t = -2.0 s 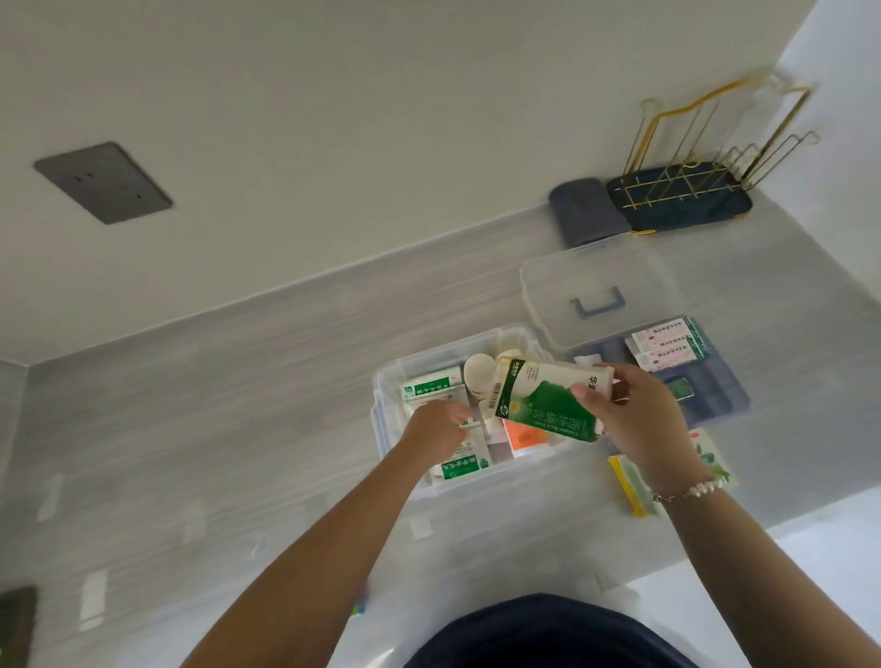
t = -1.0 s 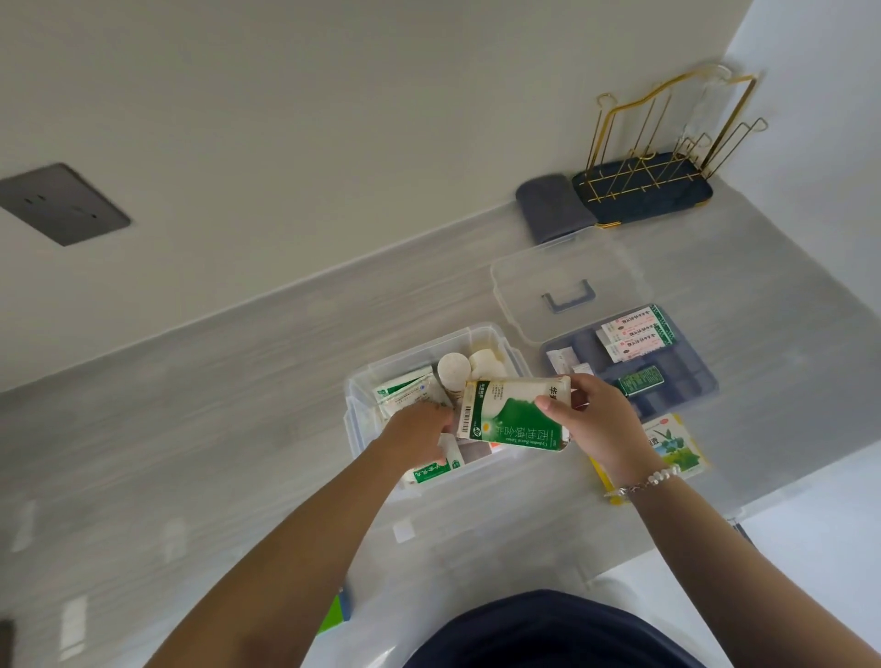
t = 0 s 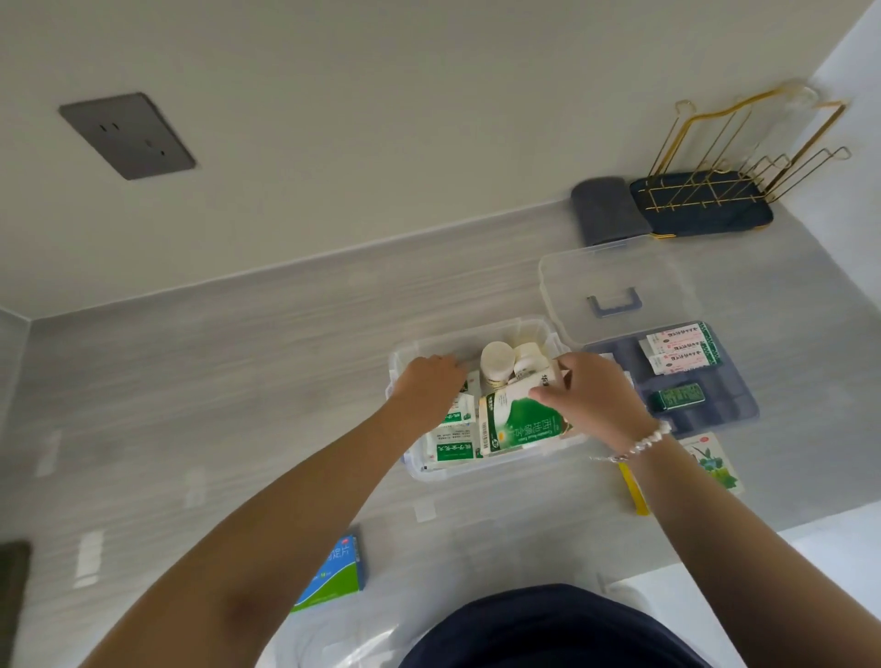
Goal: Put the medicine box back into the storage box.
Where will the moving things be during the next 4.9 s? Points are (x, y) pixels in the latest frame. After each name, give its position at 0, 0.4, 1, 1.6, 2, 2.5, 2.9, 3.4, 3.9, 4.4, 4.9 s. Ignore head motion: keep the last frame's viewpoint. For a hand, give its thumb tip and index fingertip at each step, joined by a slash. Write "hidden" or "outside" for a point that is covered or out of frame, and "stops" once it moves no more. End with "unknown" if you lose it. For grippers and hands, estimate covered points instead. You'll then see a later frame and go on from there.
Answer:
green and white medicine box: (523, 413) (566, 403) (571, 409) (579, 410) (562, 412) (522, 421) (483, 434) (466, 439) (462, 438) stops
green and white medicine sachets: (454, 420) (453, 427) (453, 421) (453, 428) (451, 417) (448, 415) (444, 410) (452, 403) (461, 391) stops
left hand: (436, 385)/(450, 375) (457, 436)/(492, 419) (459, 431)/(489, 414) (478, 427)/(479, 422) (470, 430)/(475, 420) (454, 387)/(466, 377) (453, 388)/(466, 364) (441, 371)/(457, 369) (444, 379)/(438, 378) (429, 377)/(434, 388) (449, 378)/(447, 364)
right hand: (532, 389)/(550, 389) (574, 377)/(597, 383) (580, 384)/(602, 388) (592, 385)/(607, 385) (577, 392)/(601, 405) (527, 400)/(545, 366) (493, 417)/(506, 389) (483, 423)/(495, 409) (476, 420)/(492, 404) (496, 431)/(508, 440) (484, 424)/(500, 431)

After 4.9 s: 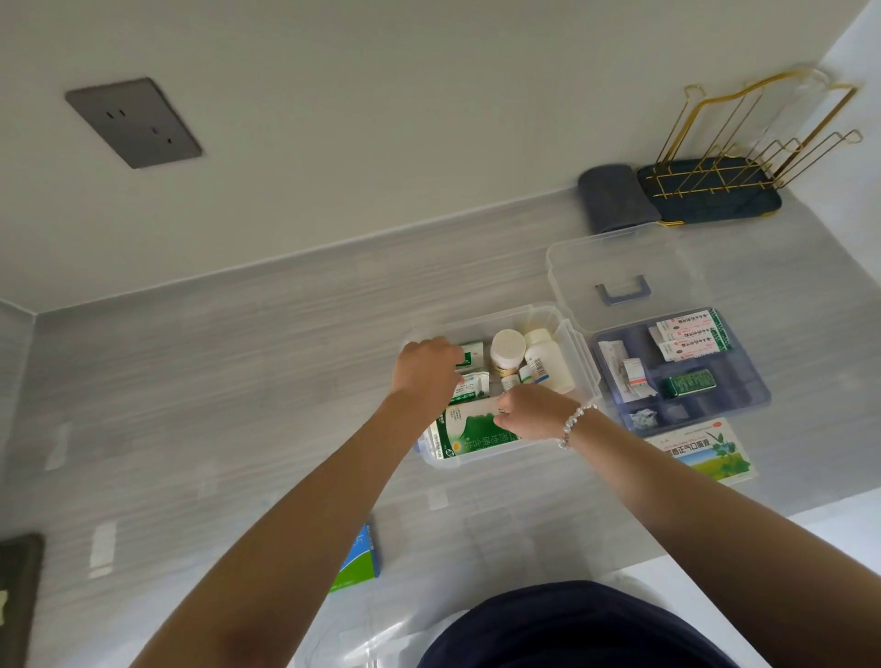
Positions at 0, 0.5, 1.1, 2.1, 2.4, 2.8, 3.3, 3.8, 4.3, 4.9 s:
green and white medicine box: (472, 428) (502, 426) (502, 426) (502, 426) (502, 426) (502, 426) (502, 426) hidden hidden hidden
medicine box with landscape picture: (703, 455) (703, 455) (727, 459) (707, 470) (741, 465) (751, 391) (459, 407) (367, 424) (395, 412) (502, 400)
yellow medicine box: (665, 461) (665, 461) (727, 463) (744, 458) (769, 457) (758, 397) (566, 387) (473, 419) (476, 424) (543, 412)
left hand: (460, 366)/(458, 352) (519, 381)/(525, 386) (668, 453)/(649, 449) (643, 470)/(639, 469) (661, 459)/(655, 461) (623, 387)/(625, 377) (403, 400)/(413, 400) (340, 420)/(355, 417) (371, 409)/(384, 408) (468, 386)/(453, 389)
right hand: (497, 411)/(513, 417) (609, 403)/(596, 384) (721, 456)/(725, 436) (738, 450)/(731, 449) (761, 460)/(758, 452) (766, 399)/(761, 385) (594, 377)/(591, 355) (507, 402)/(511, 392) (497, 406)/(523, 414) (516, 377)/(509, 362)

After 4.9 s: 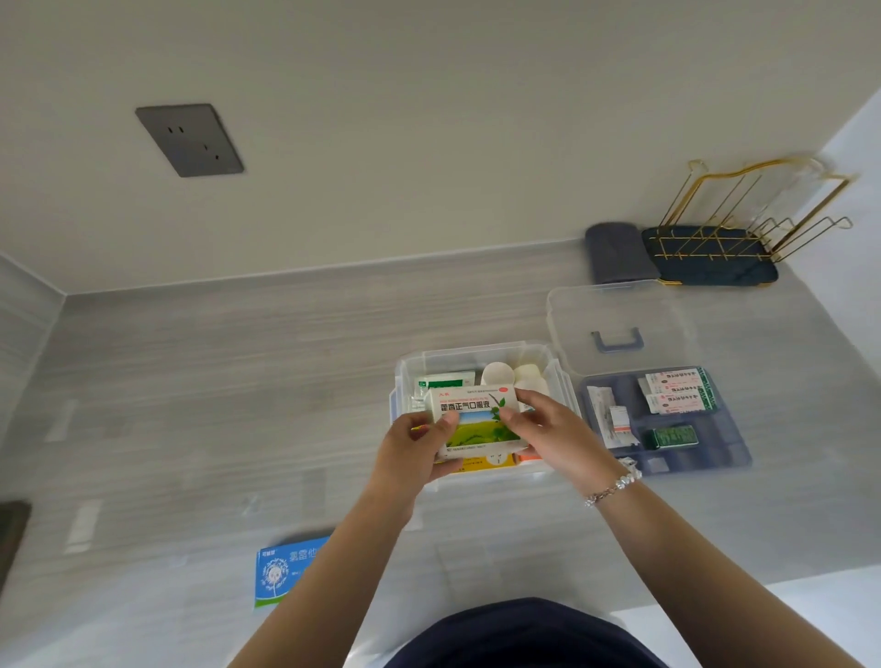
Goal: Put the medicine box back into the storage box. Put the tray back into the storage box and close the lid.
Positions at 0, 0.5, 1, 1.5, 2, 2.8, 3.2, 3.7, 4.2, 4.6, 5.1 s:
medicine box with landscape picture: (476, 420) (475, 441) (457, 444) (445, 441) stops
white pill bottle with blue label: (531, 380) (531, 380) (531, 380) (528, 388) (529, 393) (526, 421) (510, 434) stops
blue-gray compartment tray: (663, 421) (663, 421) (663, 421) (663, 421) (663, 421) (663, 421) (663, 421) (663, 421) (663, 421) (670, 426) (708, 408)
left hand: (453, 409)/(440, 412) (453, 427)/(451, 431) (409, 425)/(408, 404) (402, 426)/(390, 399) (453, 411)/(456, 390) (513, 415)/(523, 420) (495, 421)/(499, 428) (525, 411)/(539, 413) (647, 441)/(627, 416) (617, 436)/(612, 436) (638, 408)/(642, 393)
right hand: (499, 407)/(496, 392) (498, 427)/(498, 423) (483, 429)/(487, 437) (517, 412)/(527, 377) (525, 416)/(532, 378) (540, 419)/(531, 415) (524, 421)/(522, 434) (557, 425)/(544, 414) (707, 439)/(709, 428) (721, 434)/(720, 433) (792, 409)/(784, 403)

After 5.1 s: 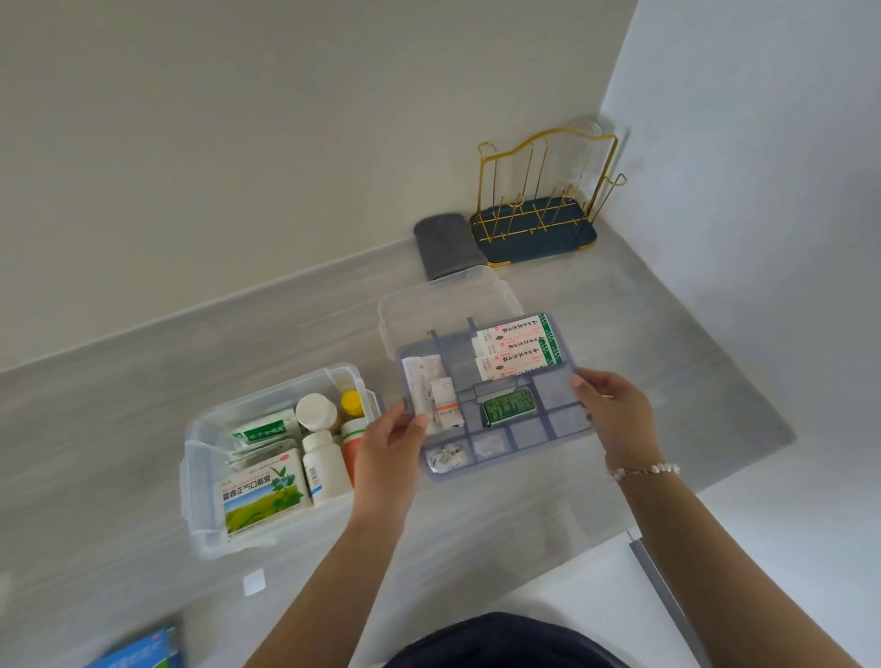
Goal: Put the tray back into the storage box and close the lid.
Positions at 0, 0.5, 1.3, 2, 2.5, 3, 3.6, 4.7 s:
blue-gray compartment tray: (497, 394) (315, 426) (281, 454) stops
clear lid with handle: (449, 309) (449, 309) (449, 309) (449, 309) (447, 322) (459, 308) (368, 287) (291, 442)
left hand: (420, 415)/(424, 398) (216, 459)/(210, 440) (195, 480)/(181, 462) (309, 394)/(311, 381) (413, 340)/(381, 339) (415, 327)/(395, 322) (270, 308)/(227, 274) (186, 440)/(171, 429)
right hand: (574, 375)/(572, 368) (398, 397)/(402, 394) (358, 423)/(367, 420) (422, 367)/(429, 367) (484, 329)/(510, 313) (500, 304)/(527, 287) (446, 254)/(475, 211) (333, 386)/(355, 358)

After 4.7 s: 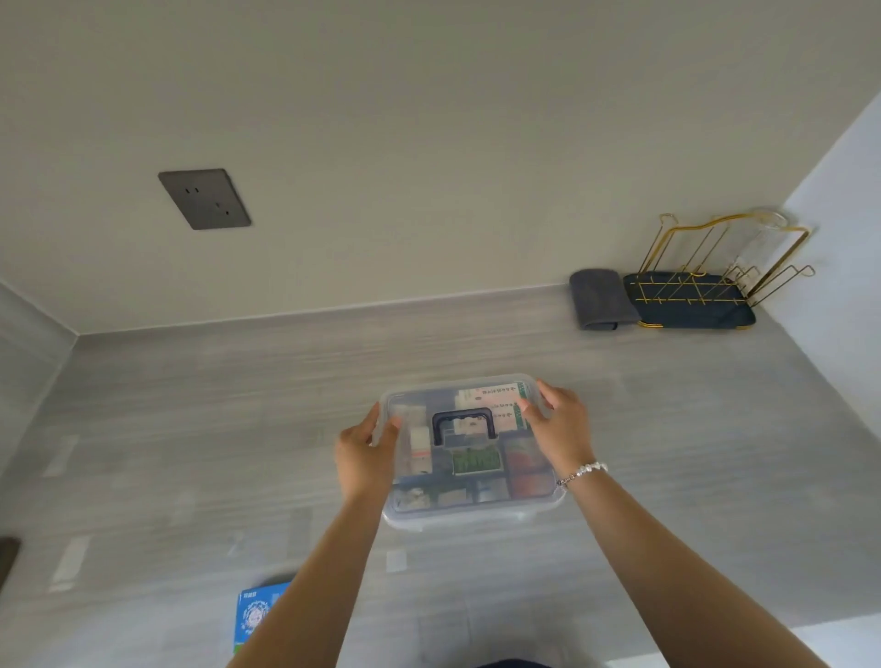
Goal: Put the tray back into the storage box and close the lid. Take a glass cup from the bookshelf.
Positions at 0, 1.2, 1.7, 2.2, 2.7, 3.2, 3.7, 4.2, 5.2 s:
blue-gray compartment tray: (468, 452) (443, 372) (437, 346) stops
clear lid with handle: (465, 441) (442, 363) (435, 337) stops
clear plastic storage box: (469, 464) (443, 387) (437, 370) (440, 353) stops
ribbed glass cup: hidden hidden hidden outside outside outside outside hidden (366, 536)
left hand: (392, 412)/(373, 400) (373, 348)/(361, 340) (377, 321)/(363, 318) (501, 123)/(530, 122) unknown
right hand: (521, 400)/(536, 380) (502, 353)/(500, 352) (489, 326)/(495, 327) (599, 123)/(597, 74) unknown

